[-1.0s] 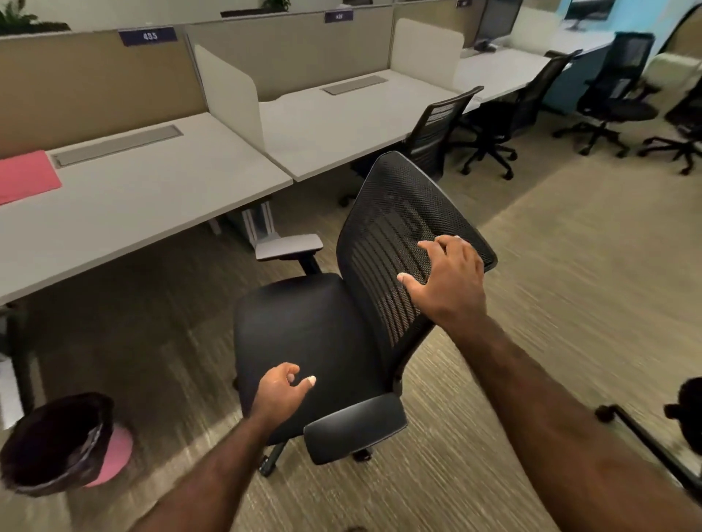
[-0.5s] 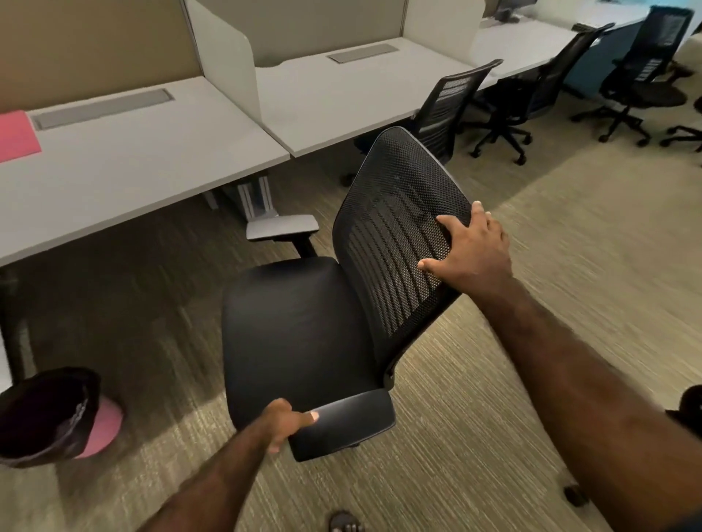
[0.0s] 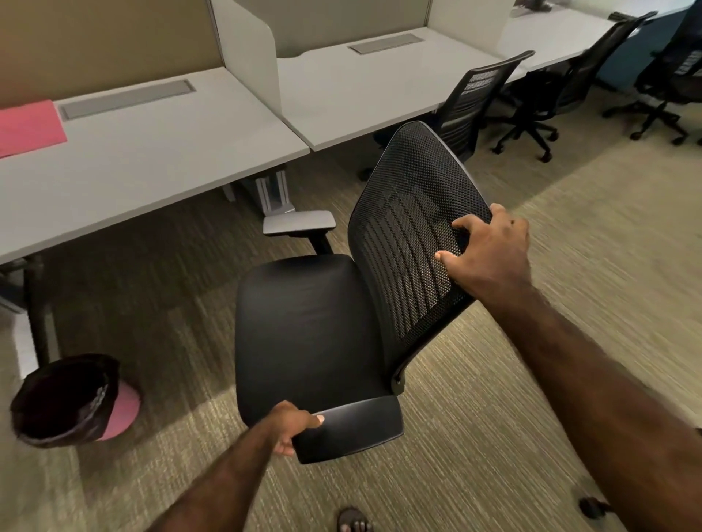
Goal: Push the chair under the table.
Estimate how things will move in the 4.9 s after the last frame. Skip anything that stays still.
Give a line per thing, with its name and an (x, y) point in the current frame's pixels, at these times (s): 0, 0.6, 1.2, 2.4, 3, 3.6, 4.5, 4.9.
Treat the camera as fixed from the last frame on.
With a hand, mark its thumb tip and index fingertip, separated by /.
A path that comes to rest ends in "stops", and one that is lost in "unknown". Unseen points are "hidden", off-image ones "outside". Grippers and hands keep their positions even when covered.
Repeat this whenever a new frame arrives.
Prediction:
black mesh-back office chair: (356, 294) (324, 323) (269, 334) (241, 332) (200, 297) (159, 256) (137, 230) (126, 220)
left hand: (323, 421)/(305, 419) (252, 407)/(222, 411) (227, 397)/(227, 424) (122, 380)/(82, 367) (114, 329)/(85, 302) (78, 268)/(53, 241) (65, 230)/(41, 202) (57, 217)/(31, 189)
right hand: (434, 255)/(456, 223) (374, 293)/(408, 273) (293, 323)/(310, 298) (326, 267)/(333, 239) (260, 239)/(268, 217) (214, 195)/(226, 179) (191, 164)/(202, 150) (177, 155)/(188, 142)

